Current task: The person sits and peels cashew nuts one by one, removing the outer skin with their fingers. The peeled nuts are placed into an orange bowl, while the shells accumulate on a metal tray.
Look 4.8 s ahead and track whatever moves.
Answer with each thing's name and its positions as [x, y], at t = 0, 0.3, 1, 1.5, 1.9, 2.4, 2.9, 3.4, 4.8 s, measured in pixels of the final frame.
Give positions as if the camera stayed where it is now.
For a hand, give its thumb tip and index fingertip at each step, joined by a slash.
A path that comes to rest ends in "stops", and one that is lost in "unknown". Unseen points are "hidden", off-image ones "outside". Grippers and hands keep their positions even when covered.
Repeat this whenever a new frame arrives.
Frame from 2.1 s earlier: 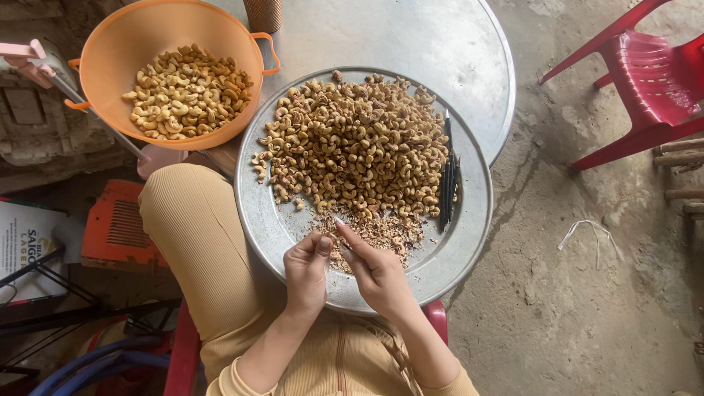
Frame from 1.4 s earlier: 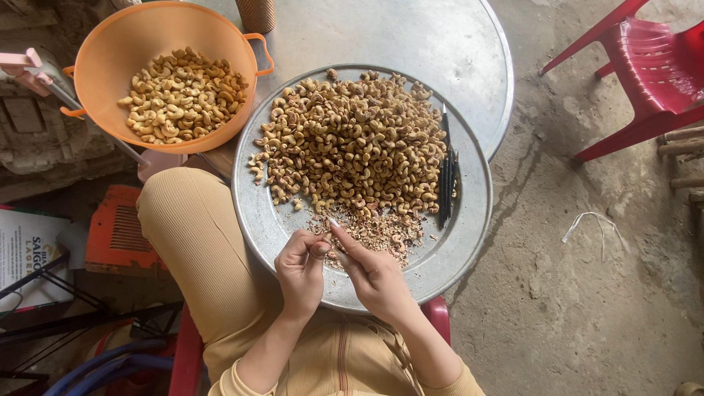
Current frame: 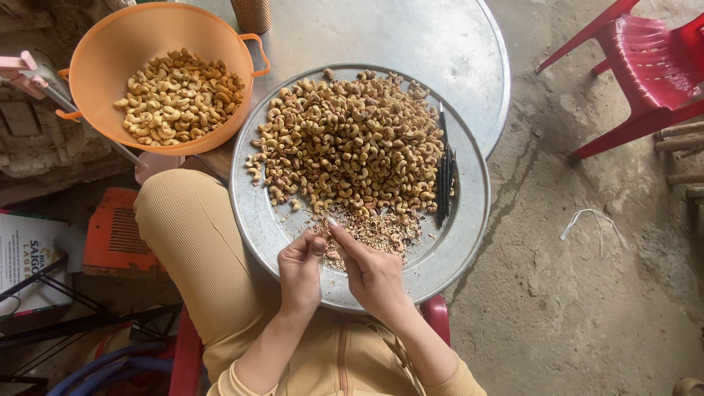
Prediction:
small peeling knife: [333, 244] [334, 244] [392, 231] [384, 228] [362, 241] [344, 241] [343, 249] [337, 243] [357, 243]
cashew nut: hidden hidden [358, 202] [354, 203] [337, 220] [333, 231] [332, 233] [327, 232] [321, 223]
left hand: [322, 235]/[332, 247] [322, 237]/[332, 249] [358, 218]/[356, 201] [352, 198]/[364, 204] [336, 219]/[351, 219] [340, 235]/[346, 233] [339, 240]/[343, 236] [332, 243]/[338, 236] [314, 219]/[329, 209]
right hand: [349, 250]/[332, 227] [346, 255]/[334, 224] [393, 244]/[394, 213] [386, 241]/[383, 210] [362, 248]/[360, 212] [351, 252]/[344, 217] [352, 257]/[340, 225] [348, 254]/[338, 223] [361, 249]/[356, 214]

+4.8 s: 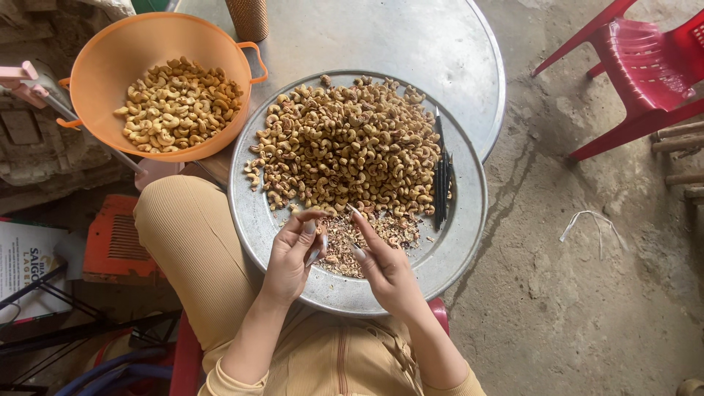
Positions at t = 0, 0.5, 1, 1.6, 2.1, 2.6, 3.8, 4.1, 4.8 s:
small peeling knife: [355, 245] [345, 251] [339, 256] [337, 251] [340, 257] [342, 250] hidden hidden [362, 243]
cashew nut: [319, 227] [332, 245] [331, 248] [328, 246] [329, 245] [328, 237] hidden hidden hidden
cashew nut: hidden hidden hidden hidden hidden hidden [360, 201] [357, 205] [334, 221]
left hand: [312, 223]/[327, 212] [329, 240]/[347, 232] [334, 248]/[351, 237] [331, 242]/[348, 236] [334, 242]/[349, 240] [329, 236]/[339, 222] [356, 211]/[358, 200] [355, 201]/[361, 199] [333, 220]/[335, 219]
right hand: [359, 251]/[354, 217] [352, 258]/[347, 218] [347, 261]/[336, 228] [352, 258]/[349, 218] [347, 262]/[336, 224] [350, 254]/[347, 213] [393, 242]/[394, 207] [391, 240]/[391, 205] [368, 248]/[364, 214]

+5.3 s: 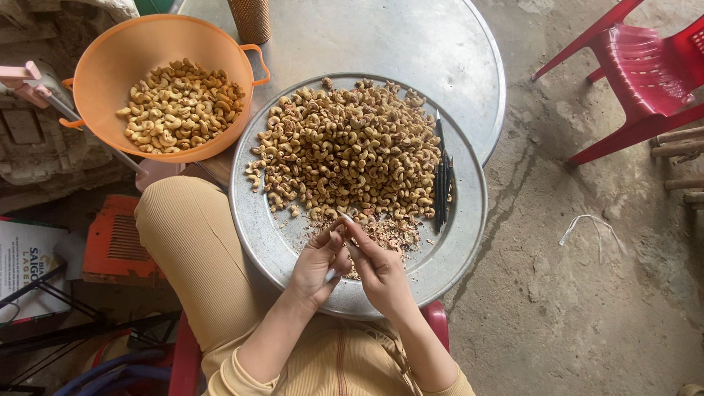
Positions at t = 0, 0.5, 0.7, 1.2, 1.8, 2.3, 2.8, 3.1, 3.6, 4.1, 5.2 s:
left hand: [335, 232]/[344, 224] [340, 236]/[344, 225] [338, 236]/[342, 225] [331, 232]/[339, 226] [331, 233]/[339, 230] [333, 233]/[336, 229] [334, 235]/[341, 238] [331, 236]/[339, 244] [327, 231]/[335, 243] stops

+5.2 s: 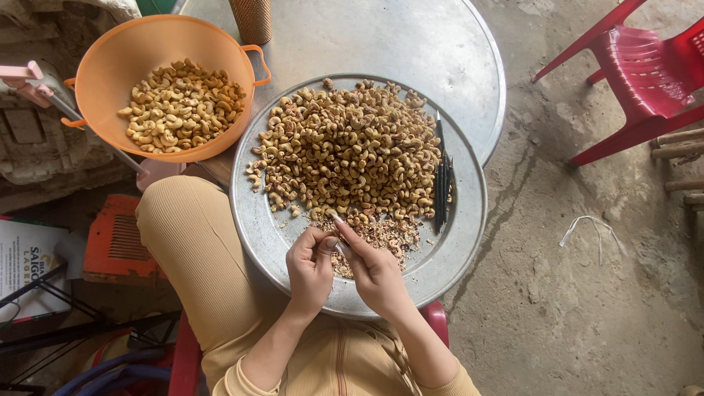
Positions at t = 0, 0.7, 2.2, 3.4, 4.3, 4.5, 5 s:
right hand: [351, 254]/[339, 227] [348, 251]/[336, 225] [346, 250]/[332, 225] [348, 252]/[335, 223] [343, 249]/[333, 221] [339, 252]/[332, 226] [350, 240]/[341, 213]

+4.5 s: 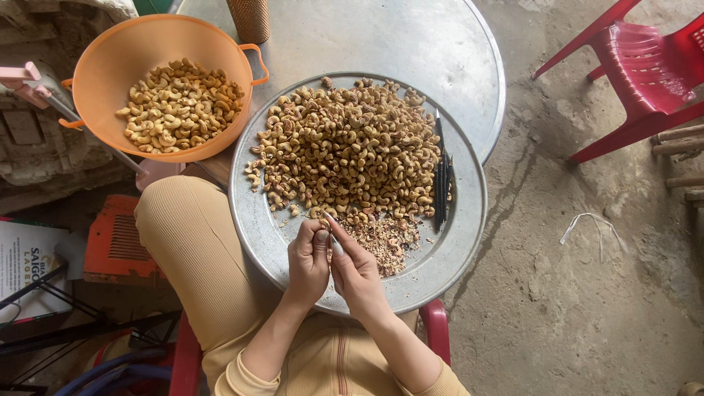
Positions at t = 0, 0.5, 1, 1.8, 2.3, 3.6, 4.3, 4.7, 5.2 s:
small peeling knife: [333, 241] [346, 235] [360, 233] [339, 237] [339, 242] [334, 243] stops
left hand: [319, 231]/[328, 240] [325, 231]/[335, 237] [311, 220]/[330, 220] [326, 229]/[333, 219] [323, 233]/[337, 233] [326, 238]/[325, 239] [314, 226]/[319, 253] [312, 233]/[317, 257] [309, 234]/[321, 252]
right hand: [338, 252]/[331, 226] [348, 240]/[340, 213] [357, 243]/[356, 210] [347, 247]/[336, 225] [348, 250]/[334, 224] [346, 252]/[329, 227] [338, 251]/[331, 220] stops

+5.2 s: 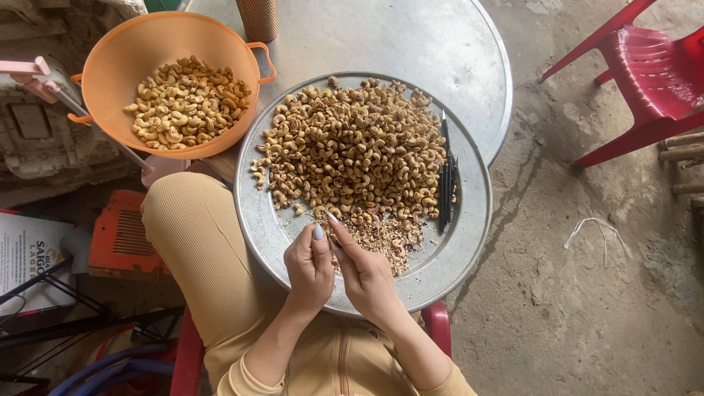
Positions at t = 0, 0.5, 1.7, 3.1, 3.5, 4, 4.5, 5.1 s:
small peeling knife: [334, 242] [335, 240] [346, 239] [342, 243] [352, 241] [338, 243] [366, 236] [338, 241]
left hand: [314, 232]/[326, 251] [320, 229]/[321, 255] [326, 230]/[334, 245] [335, 238]/[336, 236] [319, 230]/[335, 243] [322, 232]/[333, 246] [313, 223]/[309, 236] [322, 218]/[327, 245]
right hand: [343, 253]/[334, 222] [346, 250]/[331, 222] [352, 249]/[340, 224] [353, 254]/[340, 226] [355, 250]/[342, 223] [345, 253]/[331, 226] [367, 243]/[359, 215] [343, 250]/[332, 217]

